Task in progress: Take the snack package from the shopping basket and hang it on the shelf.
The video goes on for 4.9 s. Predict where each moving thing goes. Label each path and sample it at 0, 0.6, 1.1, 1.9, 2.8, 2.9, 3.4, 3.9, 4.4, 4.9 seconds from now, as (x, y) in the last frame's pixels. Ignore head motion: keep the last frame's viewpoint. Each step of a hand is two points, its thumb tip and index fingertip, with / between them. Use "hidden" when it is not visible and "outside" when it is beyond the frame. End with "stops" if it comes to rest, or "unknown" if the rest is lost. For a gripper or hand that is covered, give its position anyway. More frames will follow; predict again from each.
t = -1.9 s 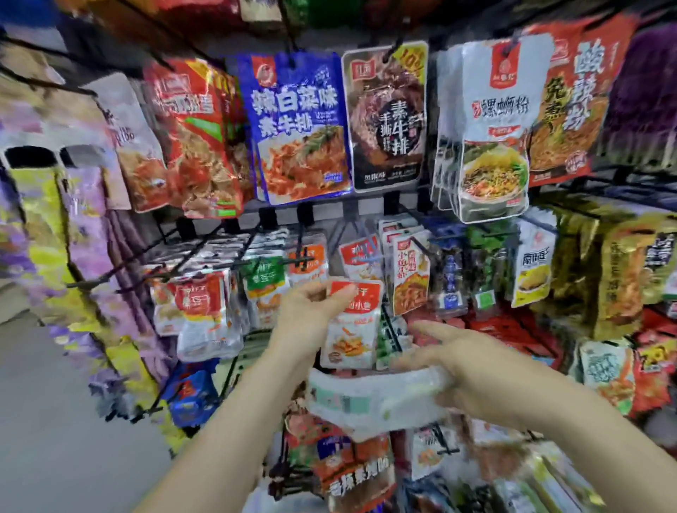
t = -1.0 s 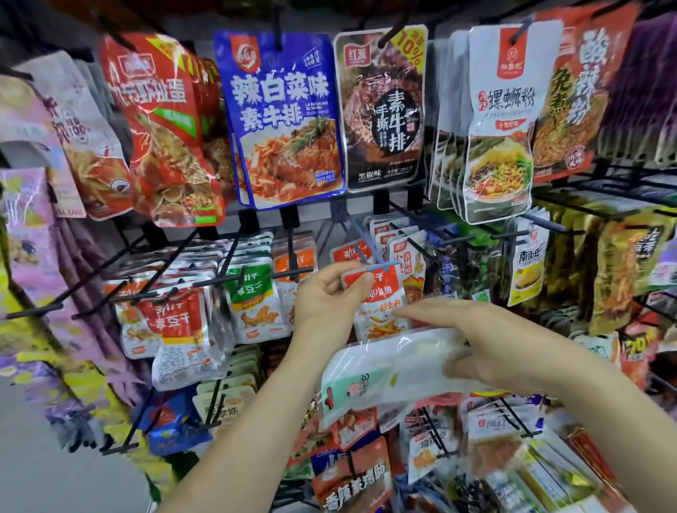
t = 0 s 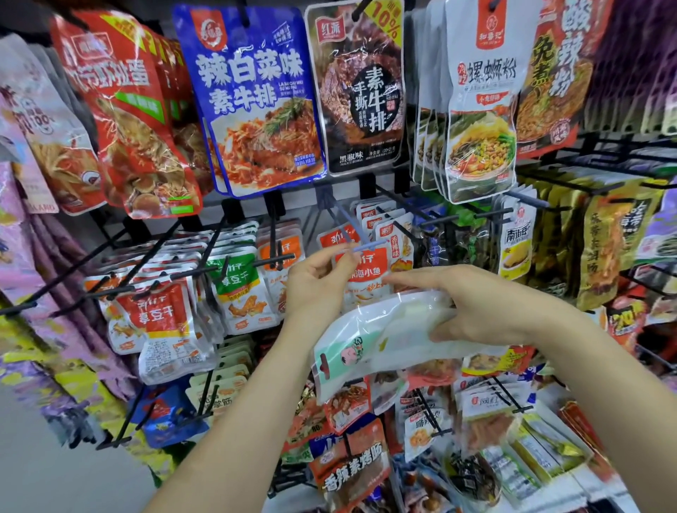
small red and white snack packet: (366, 277) (363, 273) (357, 274) (342, 257) stops
translucent white pouch with green label: (389, 338) (389, 326) (388, 329) (448, 365) (605, 392) hidden hidden hidden outside outside
translucent white pouch with green label: (389, 338) (389, 325) (388, 328) (442, 393) (553, 448) hidden hidden hidden outside outside
translucent white pouch with green label: (389, 338) (389, 325) (388, 328) (389, 332) (610, 415) hidden hidden hidden outside outside
left hand: (354, 251)/(359, 241) (350, 248)/(363, 247) (342, 264)/(343, 260) (425, 406)/(382, 347) (555, 446)/(567, 411) unknown
right hand: (427, 334)/(380, 272) (427, 323)/(389, 279) (418, 322)/(370, 270) (440, 383)/(444, 345) (634, 393)/(585, 404) unknown

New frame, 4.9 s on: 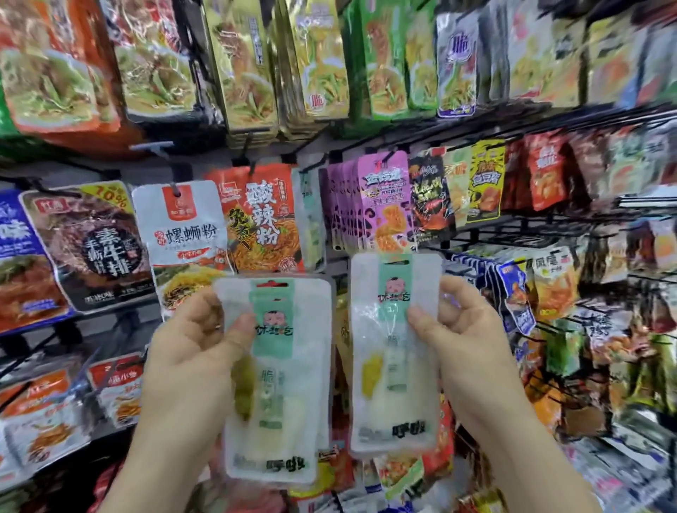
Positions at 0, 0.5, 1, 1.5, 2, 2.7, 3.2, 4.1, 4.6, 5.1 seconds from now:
translucent white pouch with green label: (395, 352) (395, 245) (362, 208) (344, 224) (336, 211) (336, 211) hidden hidden hidden hidden
translucent white pouch with green label: (275, 379) (338, 310) (320, 252) (300, 266) (309, 268) (366, 285) (375, 249) (354, 228) (336, 226) (346, 215)
translucent white pouch with green label: (288, 376) (288, 346) (257, 311) (249, 319) (262, 319) (378, 328) (378, 324) (357, 318) (401, 275) (358, 262)
left hand: (251, 312)/(263, 295) (334, 230)/(351, 217) (323, 187)/(333, 154) (303, 202)/(303, 161) (289, 202)/(290, 167) (317, 210)/(322, 202) (338, 170)/(340, 168) (326, 194)/(325, 173) (303, 197)/(310, 163) (328, 153)/(333, 157)
right hand: (407, 309)/(409, 289) (394, 209)/(398, 161) (361, 176)/(345, 138) (337, 176)/(324, 147) (354, 186)/(342, 144) (367, 228)/(377, 195) (366, 200)/(369, 224) (348, 181)/(373, 212) (417, 181)/(418, 174) (393, 176)/(399, 150)

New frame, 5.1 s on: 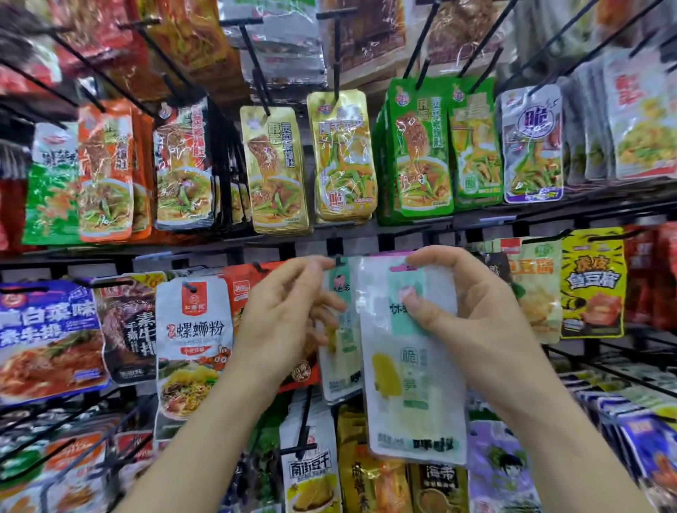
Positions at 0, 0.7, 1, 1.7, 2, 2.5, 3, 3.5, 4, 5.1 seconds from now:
translucent white pouch with green label: (410, 360) (356, 342) (351, 334) (348, 327) (343, 322) stops
left hand: (323, 263)/(335, 265) (330, 275)/(333, 249) (332, 298)/(311, 246) (349, 335)/(334, 260) (334, 344)/(327, 271) (329, 397)/(339, 380) outside unknown
right hand: (400, 296)/(405, 266) (358, 274)/(347, 249) (363, 291)/(357, 252) (366, 299)/(364, 252) (359, 333)/(361, 288) (415, 384)/(395, 380) outside unknown

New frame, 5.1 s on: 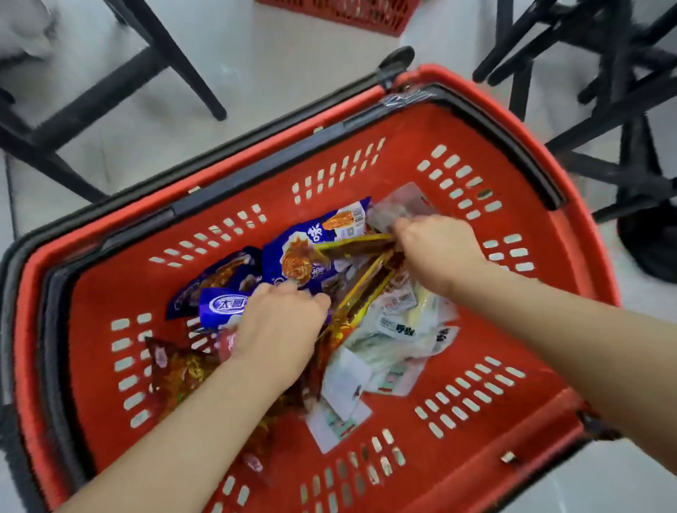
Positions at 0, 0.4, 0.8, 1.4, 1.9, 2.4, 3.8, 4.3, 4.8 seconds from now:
blue snack bag: (235, 307) (175, 385) hidden hidden hidden hidden hidden hidden hidden
red and yellow spicy strip packet: (365, 254) (480, 267) (562, 390) hidden hidden hidden hidden hidden hidden
red and yellow spicy strip packet: (338, 323) (355, 307) (531, 439) hidden hidden hidden hidden hidden hidden
left hand: (303, 311)/(326, 291) (345, 268)/(332, 269) (402, 488)/(456, 364) unknown
right hand: (411, 240)/(400, 232) (490, 248)/(477, 202) (582, 206)/(489, 307) unknown

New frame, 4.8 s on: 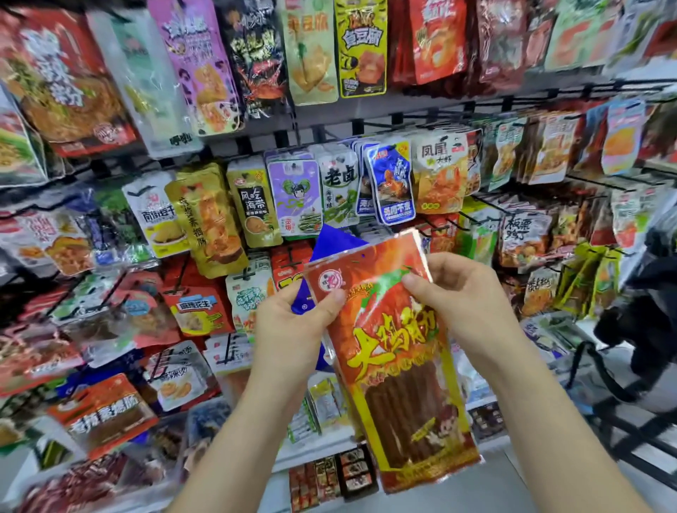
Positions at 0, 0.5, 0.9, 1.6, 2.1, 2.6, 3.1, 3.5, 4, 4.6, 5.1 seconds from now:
blue snack bag: (323, 275) (324, 317) (353, 424) (306, 400) (305, 385) (300, 380) (301, 369) (301, 365) (297, 349) (301, 367) (301, 367)
red and yellow spicy strip packet: (400, 358) (444, 317) (415, 399) (331, 352) (334, 388) (333, 378) (336, 378) (339, 380) (345, 381) (362, 385) (368, 373)
red and yellow spicy strip packet: (391, 360) (439, 317) (392, 391) (315, 359) (337, 380) (336, 370) (339, 367) (342, 369) (348, 370) (347, 385) (331, 383)
left hand: (343, 289)/(347, 286) (311, 287)/(319, 298) (350, 392)/(355, 399) (297, 374)/(295, 379) (290, 345)/(287, 352) (285, 354)/(281, 353) (291, 369)/(274, 344) (297, 366)/(283, 341) (288, 347)/(293, 324) (337, 359)/(337, 355) (344, 352)/(348, 351)
right hand: (401, 277)/(404, 275) (457, 288)/(447, 260) (420, 370)/(397, 375) (312, 368)/(317, 377) (312, 342)/(317, 352) (312, 337)/(315, 343) (310, 331)/(315, 332) (310, 330)/(315, 331) (345, 330)/(340, 328) (363, 343)/(357, 351) (372, 311)/(375, 320)

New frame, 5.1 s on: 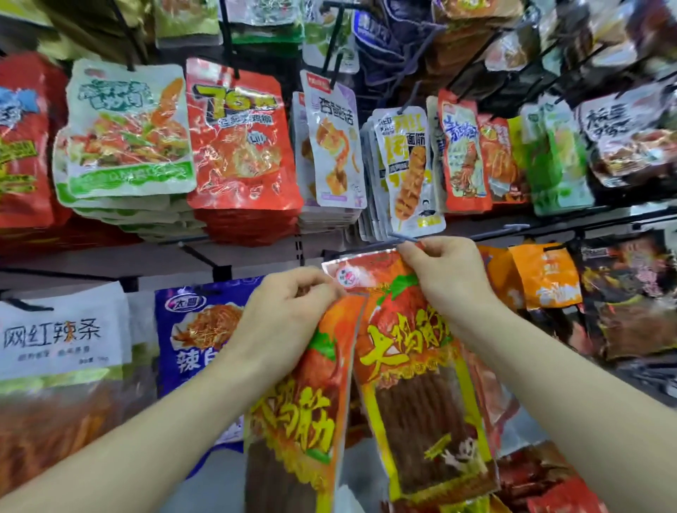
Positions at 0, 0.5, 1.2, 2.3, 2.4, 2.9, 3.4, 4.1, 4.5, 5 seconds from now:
red and yellow spicy strip packet: (415, 376) (417, 381) (420, 388) (399, 370) (333, 384) (333, 384) (333, 384) hidden hidden hidden
red and yellow spicy strip packet: (301, 413) (339, 406) (345, 402) (312, 402) (320, 402) (400, 382) (399, 381) (356, 371) (356, 373) (348, 355)
left hand: (340, 286)/(352, 299) (374, 289)/(367, 258) (367, 263)/(357, 282) (333, 279)/(333, 270) (328, 288)/(335, 287) (377, 257)/(381, 264) (377, 256)/(377, 264) (340, 317)/(313, 302) (322, 323)/(321, 265) (317, 329)/(323, 291)
right hand: (399, 239)/(409, 273) (398, 251)/(406, 279) (390, 252)/(398, 276) (376, 276)/(398, 252) (397, 263)/(410, 235) (384, 282)/(390, 265) (387, 268)/(392, 259) (371, 306)/(396, 281) (364, 313)/(373, 310) (366, 330)/(391, 289)

